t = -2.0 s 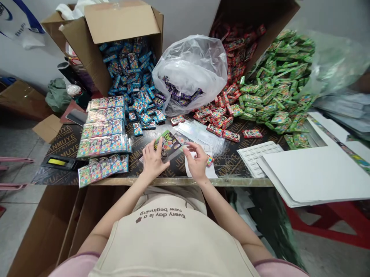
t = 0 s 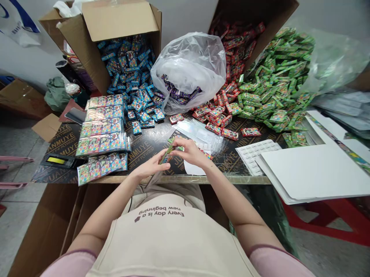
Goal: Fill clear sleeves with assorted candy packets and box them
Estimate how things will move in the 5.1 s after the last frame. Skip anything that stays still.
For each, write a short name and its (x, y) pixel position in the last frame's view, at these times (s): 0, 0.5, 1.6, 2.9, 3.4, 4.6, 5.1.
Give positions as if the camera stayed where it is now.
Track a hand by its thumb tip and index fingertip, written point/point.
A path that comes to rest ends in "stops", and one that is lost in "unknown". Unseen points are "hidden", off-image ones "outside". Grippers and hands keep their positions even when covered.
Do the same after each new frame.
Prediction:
clear plastic sleeve: (162, 164) (163, 171) (173, 148) (172, 157) (171, 161) (158, 155) (156, 156)
printed green and black insert card: (168, 154) (165, 168) (173, 147) (172, 158) (171, 162) (158, 155) (156, 156)
blue candy packet: hidden hidden hidden hidden hidden (159, 114) (161, 147)
left hand: (171, 165)/(175, 156) (172, 157)/(175, 156) (170, 153)/(168, 149) (168, 149)/(170, 147) (170, 149)/(167, 149) (144, 162)/(142, 156) (165, 146)/(165, 149)
right hand: (167, 152)/(174, 154) (170, 156)/(166, 155) (173, 153)/(174, 152) (181, 143)/(178, 142) (175, 148)/(174, 148) (157, 118)/(162, 110) (163, 160)/(165, 138)

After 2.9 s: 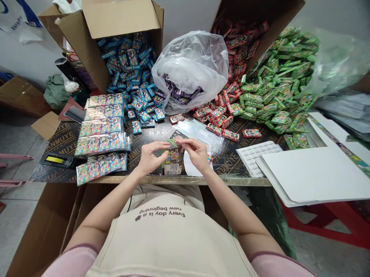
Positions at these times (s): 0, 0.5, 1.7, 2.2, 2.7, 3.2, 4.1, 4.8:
clear plastic sleeve: (173, 158) (172, 163) (158, 155) (156, 156) (156, 156) (161, 153) (159, 151) (156, 156)
printed green and black insert card: (173, 159) (172, 163) (158, 155) (156, 156) (156, 156) (161, 153) (159, 151) (156, 156)
blue candy packet: hidden hidden (160, 113) (161, 147) (169, 156) (184, 148) hidden hidden
left hand: (169, 150)/(171, 148) (170, 150)/(168, 150) (144, 162)/(142, 156) (166, 147)/(165, 149) (169, 153)/(174, 156) (173, 160)/(168, 147) (165, 160)/(160, 136) (165, 164)/(165, 147)
right hand: (182, 144)/(179, 143) (176, 149)/(175, 149) (158, 118)/(163, 109) (164, 161)/(166, 139) (170, 169)/(176, 142) (181, 156)/(185, 140) (175, 150)/(175, 135) (179, 92)/(173, 89)

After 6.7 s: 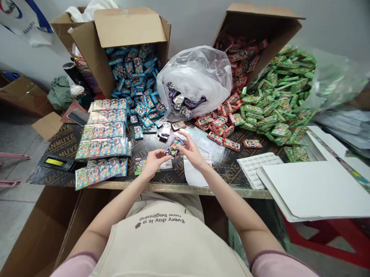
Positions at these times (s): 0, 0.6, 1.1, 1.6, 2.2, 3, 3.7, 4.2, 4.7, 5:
clear plastic sleeve: (152, 165) (152, 165) (152, 165) (157, 165) (154, 166) (160, 163) (159, 165) (153, 166) stops
printed green and black insert card: (152, 165) (152, 165) (152, 165) (158, 165) (153, 166) (160, 163) (159, 165) (153, 166) stops
purple candy packet: (175, 147) (177, 162) (177, 165) (192, 160) (174, 165) (180, 165) hidden hidden hidden hidden
red candy packet: hidden hidden hidden hidden hidden hidden hidden (202, 121) (171, 159) (174, 166)
left hand: (172, 156)/(169, 153) (177, 163)/(174, 161) (181, 167)/(177, 167) (175, 165)/(172, 155) (175, 163)/(182, 161) (166, 173)/(167, 148) (164, 173)/(172, 153) (169, 174)/(174, 160) (173, 151)/(171, 149) (175, 158)/(172, 151)
right hand: (176, 145)/(176, 135) (177, 175)/(181, 155) (177, 177)/(189, 149) (188, 167)/(198, 148) (174, 177)/(181, 151) (177, 174)/(181, 152) (192, 137)/(195, 127) (197, 124)/(208, 111) (176, 166)/(178, 156) (177, 174)/(176, 154)

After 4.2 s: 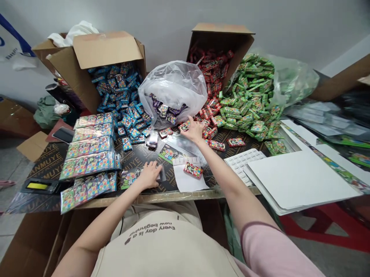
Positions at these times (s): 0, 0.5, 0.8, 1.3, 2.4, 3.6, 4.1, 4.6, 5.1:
red candy packet: (185, 127) (157, 167) (161, 175) (165, 172) hidden hidden hidden hidden hidden
green candy packet: hidden hidden hidden hidden hidden (235, 147) (166, 167) (167, 171) (168, 171)
left hand: (159, 183)/(163, 168) (157, 160)/(156, 158) (161, 167)/(158, 159) (152, 185)/(150, 158) (155, 184)/(155, 164) (157, 183)/(155, 167) (167, 168)/(167, 172) (153, 186)/(153, 165) (153, 193)/(154, 167)
right hand: (180, 130)/(189, 117) (162, 175)/(163, 164) (163, 182)/(160, 162) (166, 181)/(166, 161) (195, 151)/(198, 142) (229, 145)/(228, 143) (168, 178)/(166, 168) (165, 180)/(167, 161) (167, 178)/(168, 162)

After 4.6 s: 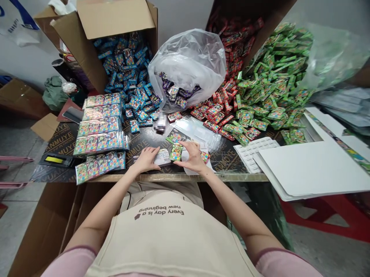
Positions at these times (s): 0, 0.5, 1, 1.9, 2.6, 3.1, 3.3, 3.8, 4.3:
clear plastic sleeve: (154, 158) (153, 163) (156, 159) (167, 156) (167, 156) (169, 155) (167, 155) stops
printed green and black insert card: (154, 158) (153, 163) (156, 159) (167, 157) stops
left hand: (161, 167)/(162, 148) (161, 173)/(162, 149) (161, 168)/(164, 143) (161, 136)/(160, 137) (169, 136)/(165, 134) (170, 142)/(170, 143) (167, 141)/(170, 142) (167, 143)/(165, 145) (164, 143)/(165, 145)
right hand: (174, 161)/(177, 143) (176, 160)/(177, 144) (176, 168)/(176, 147) (177, 132)/(182, 126) (174, 136)/(174, 136) (178, 139)/(173, 139) (195, 138)/(193, 133) (202, 145)/(200, 146) (163, 139)/(169, 140)

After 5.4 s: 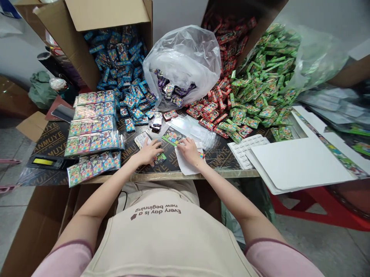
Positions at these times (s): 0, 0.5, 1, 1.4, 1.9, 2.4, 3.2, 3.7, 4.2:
clear plastic sleeve: (150, 148) (146, 145) (163, 155) (163, 156) (162, 158) (161, 158) (92, 167) (90, 166) (94, 163)
printed green and black insert card: (150, 148) (146, 145) (163, 157) (163, 159) (161, 160) (160, 160) hidden hidden hidden
left hand: (153, 163)/(163, 150) (161, 153)/(165, 143) (163, 145)/(165, 140) (162, 147)/(164, 148) (159, 148)/(158, 148) (162, 146)/(157, 146) (103, 174)/(105, 166) (74, 173)/(54, 177) (83, 170)/(47, 173)
right hand: (179, 147)/(177, 149) (181, 144)/(179, 143) (170, 141)/(169, 136) (176, 137)/(173, 135) (157, 145)/(163, 145) (158, 144)/(162, 140) (166, 140)/(167, 141) (176, 140)/(175, 141) (211, 127)/(209, 126)

